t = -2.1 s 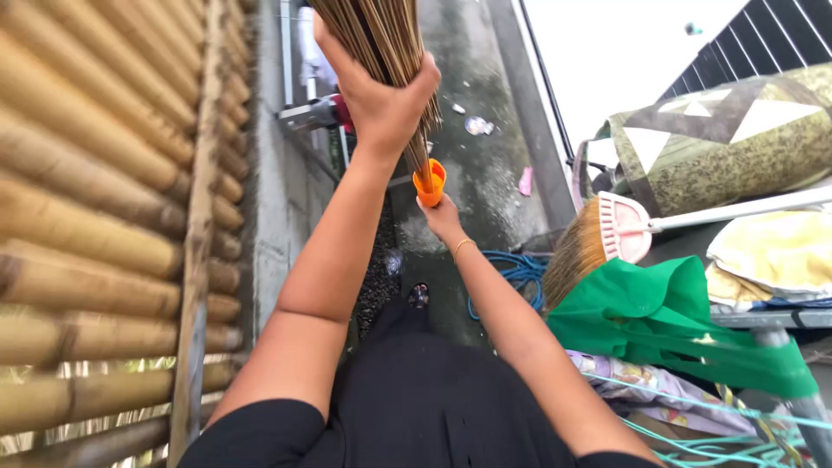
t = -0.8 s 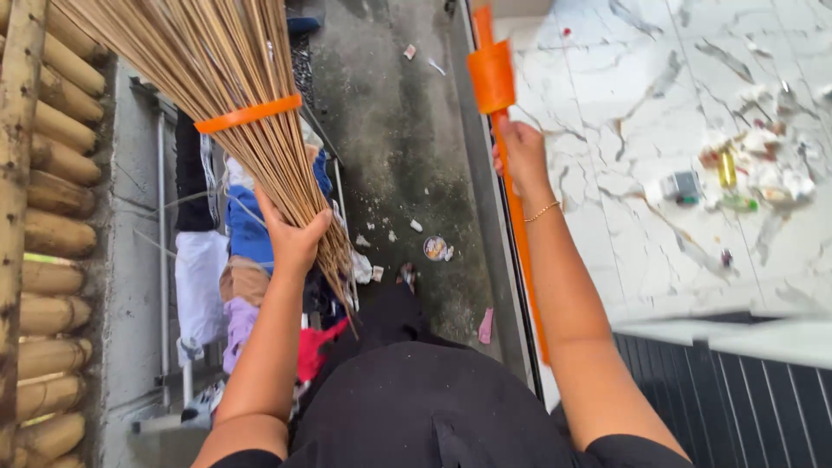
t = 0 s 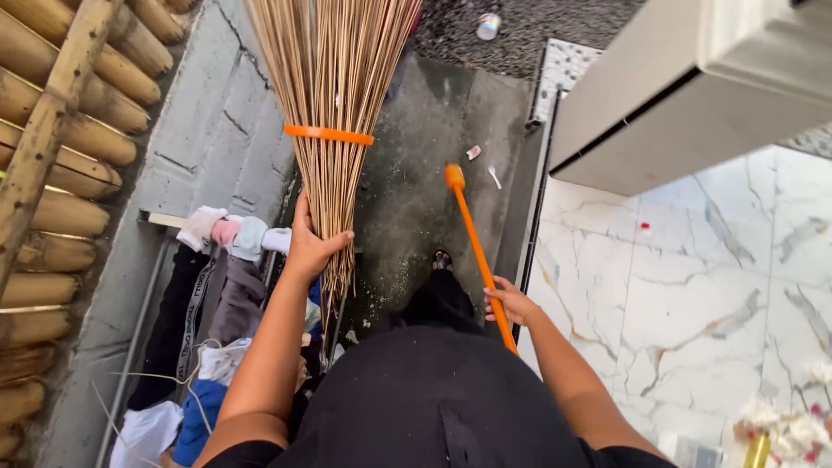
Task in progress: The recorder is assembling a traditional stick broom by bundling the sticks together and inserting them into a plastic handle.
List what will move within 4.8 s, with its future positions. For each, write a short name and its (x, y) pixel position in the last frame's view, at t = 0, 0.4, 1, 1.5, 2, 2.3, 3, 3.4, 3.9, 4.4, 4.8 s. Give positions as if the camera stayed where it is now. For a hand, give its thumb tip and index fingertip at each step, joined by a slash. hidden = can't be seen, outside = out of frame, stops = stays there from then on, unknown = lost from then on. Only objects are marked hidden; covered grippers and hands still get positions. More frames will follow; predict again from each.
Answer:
bundle of broom sticks with orange ring: (329, 130) (309, 58) outside outside outside outside outside outside outside outside outside
orange plastic broom handle: (480, 257) (440, 142) outside outside stops
left hand: (352, 232)/(308, 179) (348, 143)/(301, 111) (363, 54)/(333, 20) outside outside outside outside outside outside outside outside
right hand: (481, 289)/(488, 279) (452, 173)/(456, 178) outside outside outside outside outside outside outside outside outside

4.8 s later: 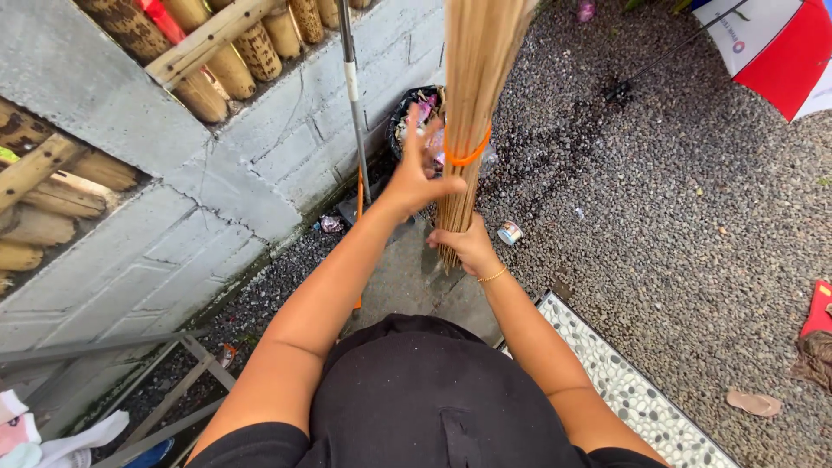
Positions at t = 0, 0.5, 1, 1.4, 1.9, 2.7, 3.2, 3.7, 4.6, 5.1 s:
bundle of broom sticks with orange ring: (465, 146) (414, 176) (410, 171) (402, 172) (377, 164) (403, 155) (416, 168) (419, 185) (430, 162) (395, 194)
left hand: (471, 187)/(417, 107) (414, 194)/(421, 151) (426, 216)/(388, 101) (413, 210)/(394, 126) (395, 200)/(387, 124) (411, 175)/(406, 117) (408, 192)/(428, 141) (454, 216)/(433, 190) (488, 234)/(426, 187) (438, 255)/(425, 233)
right hand: (426, 235)/(434, 225) (422, 257)/(433, 246) (410, 275)/(416, 265) (404, 274)/(411, 272) (407, 275)/(413, 267) (419, 290)/(423, 282) (428, 287)/(431, 275) (430, 281)/(442, 260) (418, 265)/(428, 256) (405, 281)/(412, 260)

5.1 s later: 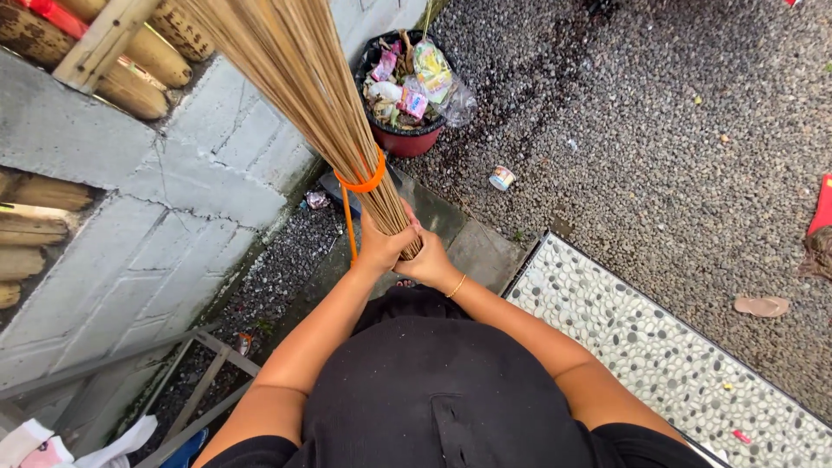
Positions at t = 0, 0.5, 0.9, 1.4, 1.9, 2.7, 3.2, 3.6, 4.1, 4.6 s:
bundle of broom sticks with orange ring: (358, 169) (455, 161) (467, 164) (408, 196) (400, 186) (474, 95) (539, 13) (559, 53) (555, 41) outside
thin dark rubber band: hidden hidden hidden hidden hidden (467, 20) (504, 22) (524, 54) (508, 54) outside
green leaf: hidden hidden hidden (394, 119) (394, 119) (459, 21) (523, 20) (567, 40) hidden hidden
left hand: (416, 226)/(398, 205) (464, 245)/(430, 202) (435, 233)/(430, 208) (368, 233)/(368, 224) (359, 209)/(362, 204) (445, 135)/(439, 132) (470, 69)/(495, 12) (490, 107)/(497, 78) (494, 98)/(494, 68) (512, 62)/(513, 21)
right hand: (384, 259)/(388, 237) (401, 269)/(413, 276) (392, 274)/(389, 266) (420, 135)/(419, 134) (404, 112)/(403, 109) (471, 20)/(473, 18) (517, 18)/(521, 21) (570, 10)/(570, 12) outside outside

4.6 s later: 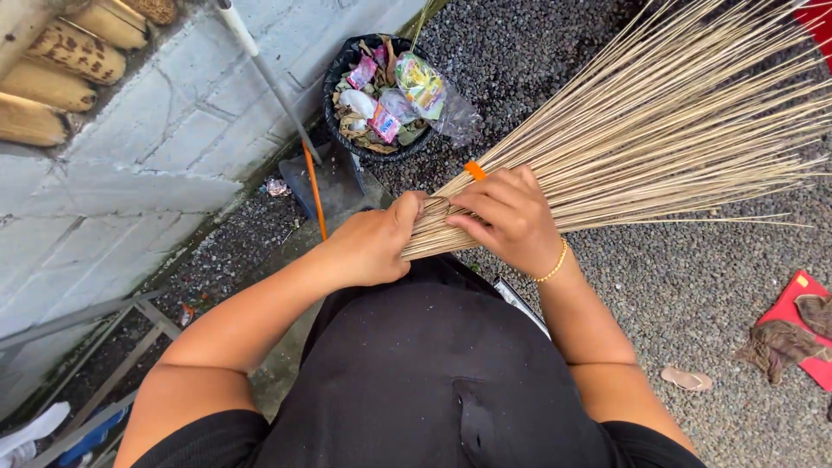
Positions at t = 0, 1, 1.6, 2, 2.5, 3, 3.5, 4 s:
bundle of broom sticks with orange ring: (494, 202) (540, 233) (513, 240) (574, 334) (547, 352) (551, 355) (559, 353) (557, 358)
thin dark rubber band: (435, 207) (483, 235) (471, 183) (463, 151) (486, 181) (474, 195) (461, 196) (454, 180)
left hand: (404, 263)/(414, 220) (437, 271)/(453, 252) (422, 241)/(465, 226) (562, 313)/(574, 331) (437, 201)/(448, 190) (460, 196)/(458, 195) (439, 172)/(423, 194) (422, 142)/(392, 190)
right hand: (448, 217)/(452, 204) (495, 262)/(490, 249) (521, 227)/(526, 231) (474, 150)/(466, 156) (483, 200)/(473, 201) (482, 200)/(478, 207) (488, 201)/(479, 199) (474, 196)/(455, 164)

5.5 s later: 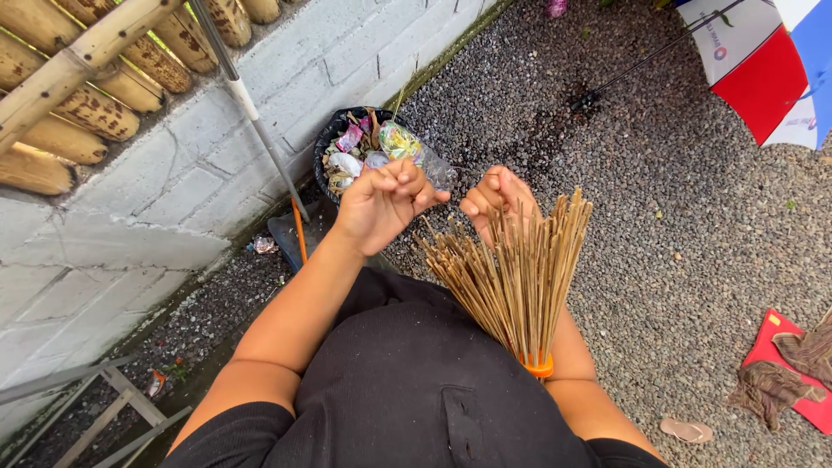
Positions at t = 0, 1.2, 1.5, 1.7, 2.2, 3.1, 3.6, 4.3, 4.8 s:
bundle of broom sticks with orange ring: (533, 351) (516, 332) (521, 332) (507, 277) (496, 236) (442, 203) (523, 176) (632, 183) (620, 228)
thin dark rubber band: (455, 200) hidden hidden hidden hidden (470, 171) (474, 170) (509, 146) (499, 153)
left hand: (403, 179)/(400, 183) (489, 310)/(517, 280) (525, 334)/(568, 291) (516, 249)/(517, 211) (509, 190)/(492, 147) (467, 160)/(457, 157) (500, 123)/(483, 129) (506, 114)/(481, 107) (506, 119)/(491, 110)
right hand: (502, 172)/(492, 184) (525, 148)/(509, 152) (482, 161)/(467, 159) (481, 157)/(476, 143) (465, 245)/(510, 193) (483, 176)/(475, 186) (483, 189)/(465, 205) (500, 184)/(496, 187) (496, 171)/(495, 173)

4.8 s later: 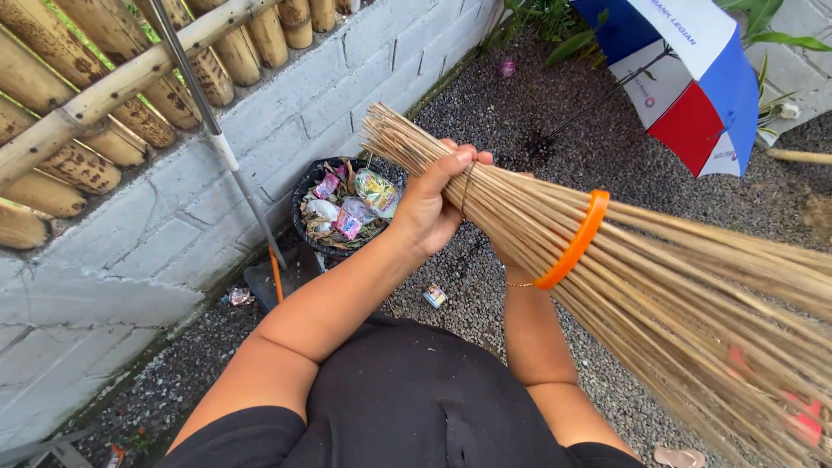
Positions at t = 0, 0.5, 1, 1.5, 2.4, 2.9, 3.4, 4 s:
bundle of broom sticks with orange ring: (575, 242) (559, 234) (541, 258) (521, 236) (480, 194) (415, 261) (405, 166) (423, 149)
thin dark rubber band: (467, 189) (455, 193) (451, 204) (423, 252) (422, 261) (431, 214) (497, 164) (515, 157)
left hand: (468, 157)/(455, 151) (457, 162)/(460, 167) (422, 182)/(388, 184) (437, 283)/(431, 255) (437, 281)/(430, 273) (387, 252)/(400, 267) (338, 208)/(396, 194) (319, 152)/(302, 138)
right hand: (465, 204)/(465, 206) (487, 242)/(486, 243) (452, 225)/(454, 226) (439, 265)/(444, 263) (435, 271)/(437, 276) (434, 232)/(433, 240) (496, 188)/(490, 195) (504, 175)/(493, 185)

